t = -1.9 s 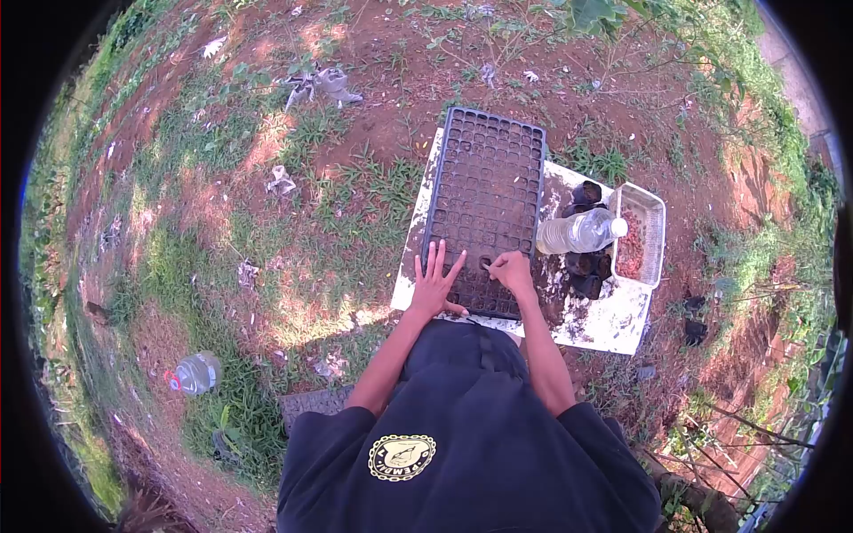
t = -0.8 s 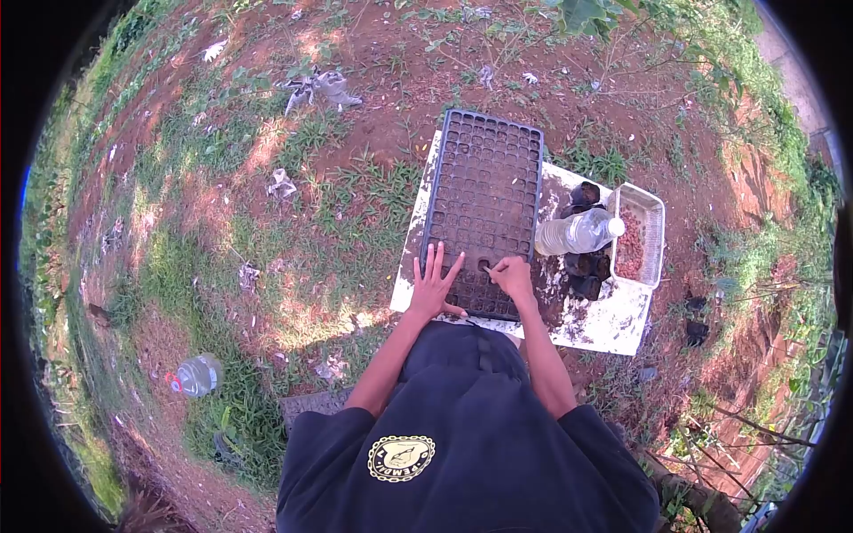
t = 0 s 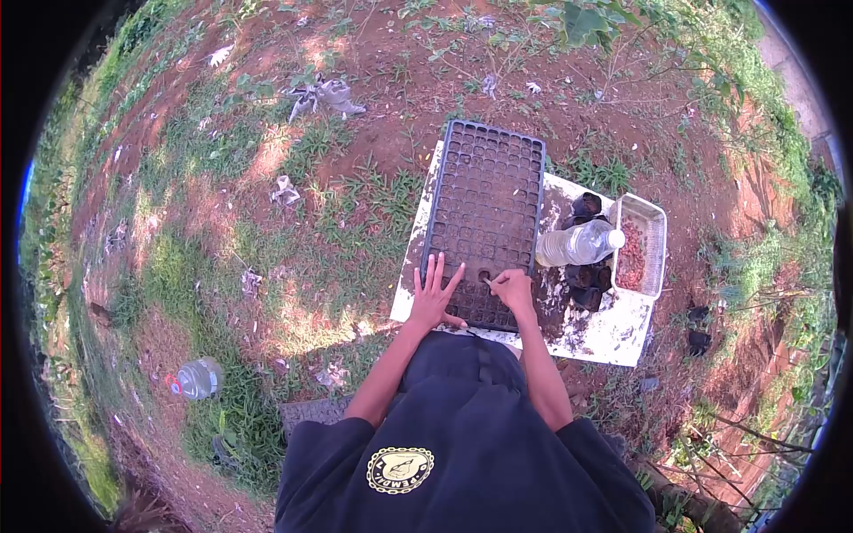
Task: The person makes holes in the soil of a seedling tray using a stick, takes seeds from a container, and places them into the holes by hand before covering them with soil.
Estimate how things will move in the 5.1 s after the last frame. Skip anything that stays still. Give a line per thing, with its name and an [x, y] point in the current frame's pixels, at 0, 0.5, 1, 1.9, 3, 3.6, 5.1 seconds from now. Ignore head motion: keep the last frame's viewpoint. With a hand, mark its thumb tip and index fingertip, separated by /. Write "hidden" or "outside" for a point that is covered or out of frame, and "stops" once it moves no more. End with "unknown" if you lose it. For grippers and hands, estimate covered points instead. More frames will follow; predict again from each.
thin wooden stick: [489, 282] [487, 279] [486, 277] [488, 281] [486, 280] [506, 289] [541, 303]
right hand: [492, 282]/[495, 281] [491, 283]/[493, 282] [492, 282]/[493, 281] [492, 284]/[493, 284] [490, 282]/[492, 282] [510, 300]/[513, 291] [629, 277]/[630, 274]

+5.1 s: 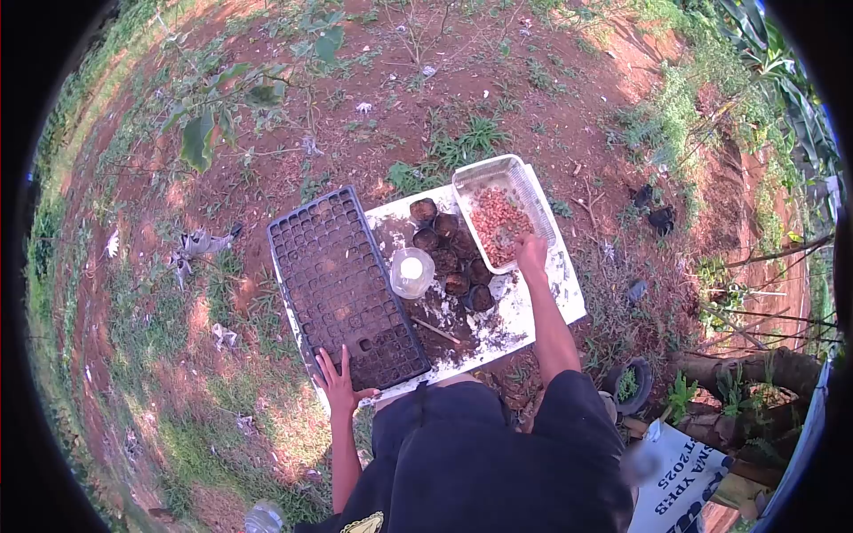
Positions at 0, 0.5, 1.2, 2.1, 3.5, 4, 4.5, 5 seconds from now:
right hand: [518, 242]/[517, 239] [508, 245]/[514, 243] [497, 275]/[495, 271] [366, 345]/[366, 340] [367, 353]/[365, 346] stops

